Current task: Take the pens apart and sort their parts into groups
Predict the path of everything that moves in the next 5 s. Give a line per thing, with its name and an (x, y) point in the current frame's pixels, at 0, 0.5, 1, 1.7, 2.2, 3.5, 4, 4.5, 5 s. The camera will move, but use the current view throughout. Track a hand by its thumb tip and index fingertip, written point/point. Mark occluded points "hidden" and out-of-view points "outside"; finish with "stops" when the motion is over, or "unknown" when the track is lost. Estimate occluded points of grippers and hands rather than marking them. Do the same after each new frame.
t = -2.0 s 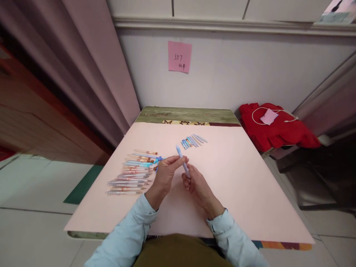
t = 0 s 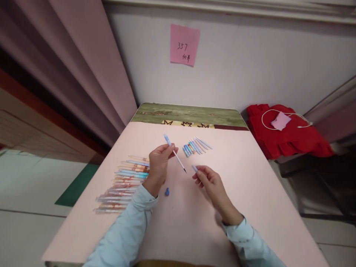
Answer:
light blue pen barrel: (197, 172) (192, 180) (193, 181) (194, 174) (210, 159) (210, 146) stops
light blue pen grip section: (167, 140) (169, 141) (170, 141) (180, 144) (176, 154) (180, 166) (183, 173) (174, 175) (180, 180)
white pen refill: (180, 161) (182, 163) (183, 164) hidden hidden (192, 172) hidden hidden hidden
left hand: (176, 144)/(174, 145) (178, 145)/(176, 145) (180, 146)/(178, 146) (188, 152)/(188, 150) (184, 159)/(183, 159) (184, 169)/(189, 169) (188, 175)/(188, 177) (181, 181)/(183, 181) (188, 189)/(190, 192)
right hand: (196, 170)/(194, 170) (192, 180)/(190, 180) (193, 180)/(190, 180) (196, 176)/(192, 172) (210, 159)/(208, 158) (198, 176)/(197, 174) (188, 180)/(189, 180) (178, 152)/(179, 154) (179, 166)/(180, 166)

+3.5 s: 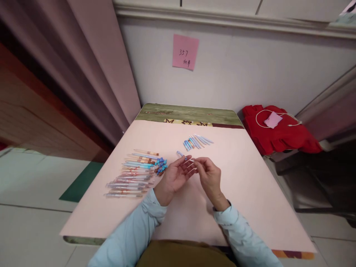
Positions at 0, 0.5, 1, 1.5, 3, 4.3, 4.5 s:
light blue pen grip section: (181, 155) (184, 162) (175, 163) (181, 166) (181, 167) (183, 149) (183, 149)
left hand: (185, 158)/(189, 157) (188, 163)/(188, 165) (182, 167)/(184, 168) (188, 173)/(189, 176) (189, 176)/(190, 173) (182, 152)/(178, 149) (180, 150)/(177, 148)
right hand: (197, 161)/(196, 160) (188, 167)/(189, 167) (179, 146)/(180, 148) (180, 154)/(181, 156) (182, 169)/(183, 171) (187, 152)/(186, 154) (187, 152)/(187, 154)

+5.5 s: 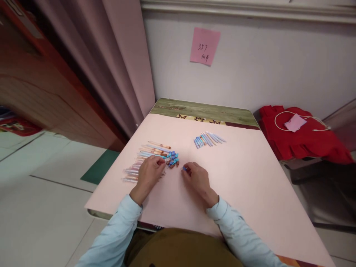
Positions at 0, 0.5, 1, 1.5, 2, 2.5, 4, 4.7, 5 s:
cream pen barrel: (154, 143) (154, 143) (159, 141) (163, 138) (195, 163) (198, 166) (202, 164) (195, 162) (204, 160)
brown and cream pen grip section: (166, 147) (166, 147) (166, 148) (171, 135) (191, 147) (193, 149) (194, 146) (185, 141) (184, 142)
left hand: (163, 163)/(163, 164) (156, 157)/(157, 157) (160, 144)/(163, 144) (168, 139)/(167, 139) (195, 154)/(195, 156) (198, 156)/(203, 159) (203, 151)/(203, 157) (193, 146)/(193, 148) (193, 147)/(193, 149)
right hand: (184, 171)/(184, 169) (186, 166)/(185, 162) (187, 163)/(185, 160) (189, 160)/(188, 158) (197, 163)/(191, 168) (201, 166)/(195, 173) (206, 161)/(198, 169) (198, 166)/(192, 169) (207, 162)/(202, 163)

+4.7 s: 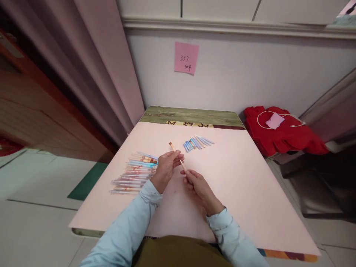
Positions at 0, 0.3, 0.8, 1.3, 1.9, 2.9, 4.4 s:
cream pen barrel: (184, 167) (192, 164) (203, 156) (204, 156) (202, 160) (188, 157) hidden
brown and cream pen grip section: (172, 147) (171, 148) (178, 145) (182, 146) (180, 149) stops
left hand: (180, 151)/(180, 153) (180, 152)/(181, 154) (187, 148)/(185, 152) (189, 149)/(187, 151) (187, 155)/(183, 153) (188, 154)/(186, 156) (178, 149)/(180, 148)
right hand: (185, 170)/(181, 174) (194, 166)/(190, 167) (205, 161)/(201, 162) (206, 161)/(202, 162) (205, 163)/(201, 163) (188, 158)/(186, 159) (183, 147)/(187, 151)

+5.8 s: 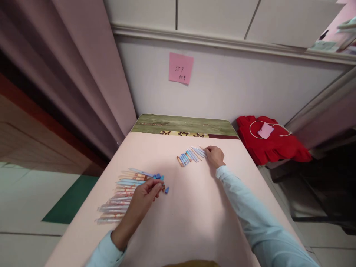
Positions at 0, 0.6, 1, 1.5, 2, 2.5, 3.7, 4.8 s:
pale blue-grey pen barrel: (136, 171) (136, 171) (135, 171) (134, 172) (181, 194) (188, 200) (188, 194) (186, 198)
pale lavender pen grip section: (148, 174) (148, 174) (147, 173) (146, 171) (176, 174) (180, 176) (180, 173) (175, 169)
left hand: (163, 184)/(164, 185) (138, 185)/(139, 183) (134, 176)/(141, 172) (137, 172)/(141, 171) (183, 195)/(180, 190) (184, 186)/(189, 183) (189, 183)/(188, 182) (183, 178)/(182, 173)
right hand: (206, 149)/(206, 151) (208, 152)/(208, 153) (207, 160)/(207, 159) (200, 178)/(199, 177) (183, 197)/(178, 202) (190, 198)/(185, 205) (189, 196)/(184, 197) (187, 200)/(184, 200)

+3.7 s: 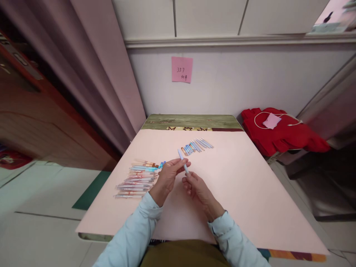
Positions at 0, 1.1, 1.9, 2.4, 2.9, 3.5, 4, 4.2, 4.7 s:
pale blue-grey pen barrel: (186, 170) (185, 174) (214, 139) (210, 141) stops
pale lavender pen grip section: (181, 154) (176, 151) (171, 153) (164, 151) (165, 157) (181, 163) (187, 165) (188, 168) (179, 163)
thin white pen refill: hidden (182, 163) (169, 181) (169, 181) (176, 174) (186, 166) (193, 164) (192, 165) (187, 169)
left hand: (187, 160)/(188, 162) (182, 157)/(182, 155) (177, 156)/(176, 154) (169, 156)/(167, 155) (170, 162)/(169, 160) (182, 167)/(178, 156) (186, 169)/(185, 157) (190, 170)/(191, 164) (179, 161)/(181, 164)
right hand: (188, 172)/(184, 176) (186, 175)/(185, 178) (216, 141)/(216, 141) (190, 160)/(191, 161) (180, 187)/(177, 188) (191, 165)/(192, 164) (197, 162)/(197, 163) (194, 164)/(194, 164) (190, 169)/(190, 168)

